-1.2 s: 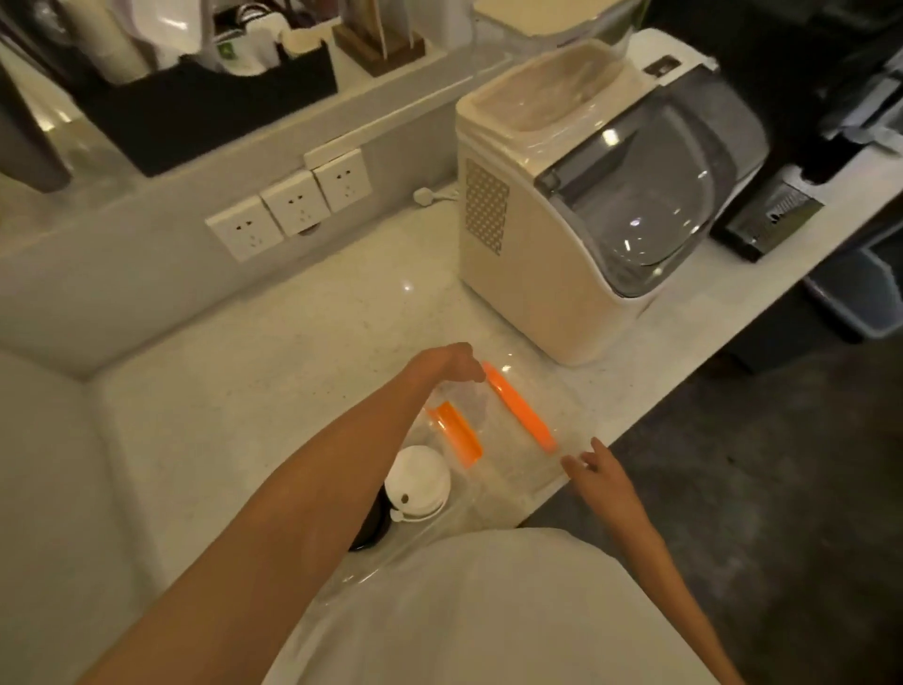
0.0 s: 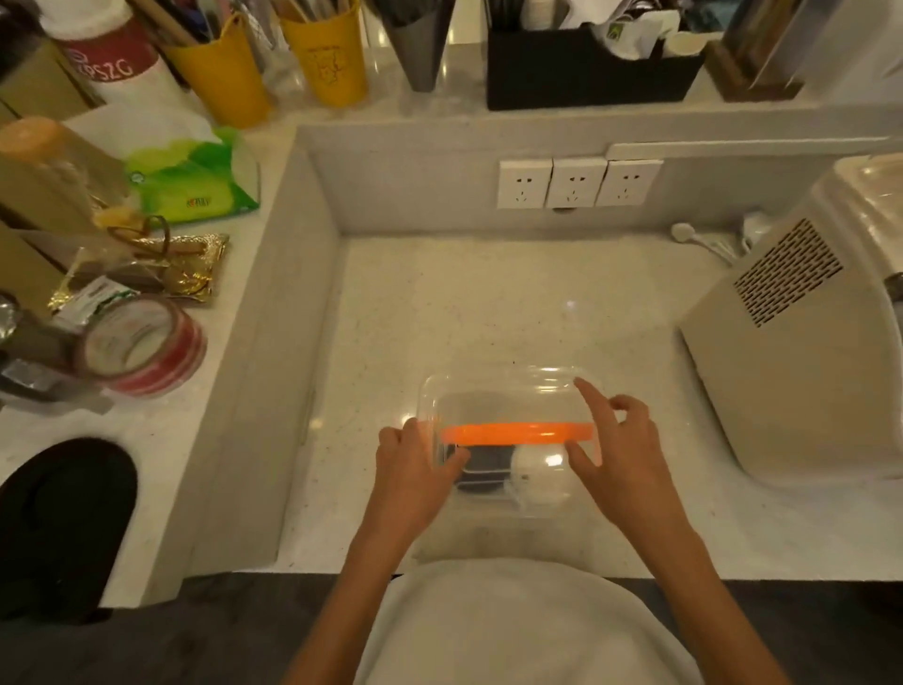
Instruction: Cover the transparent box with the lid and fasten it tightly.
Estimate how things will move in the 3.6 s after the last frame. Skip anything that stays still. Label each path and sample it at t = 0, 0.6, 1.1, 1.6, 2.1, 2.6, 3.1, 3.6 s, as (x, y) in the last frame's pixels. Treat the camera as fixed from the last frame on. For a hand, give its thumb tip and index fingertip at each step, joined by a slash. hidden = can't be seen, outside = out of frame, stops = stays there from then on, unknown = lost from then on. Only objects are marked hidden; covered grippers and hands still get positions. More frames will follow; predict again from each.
clear lid with orange handle: (514, 434) (515, 441) (505, 406) (508, 404) (504, 392) (504, 390) (502, 381) (452, 325)
transparent box with orange latches: (508, 473) (508, 473) (506, 425) (508, 422) (503, 412) (504, 411) (505, 404) (460, 348)
left hand: (461, 448)/(441, 439) (463, 450)/(438, 431) (456, 411)/(417, 407) (456, 411)/(418, 401) (455, 400)/(413, 387) (456, 399)/(412, 387) (484, 450)/(476, 411) (436, 396)/(433, 350)
right hand: (568, 442)/(582, 383) (563, 452)/(588, 407) (557, 413)/(593, 392) (554, 408)/(601, 383) (558, 396)/(603, 366) (557, 394)/(595, 364) (572, 452)/(575, 410) (513, 419)/(497, 362)

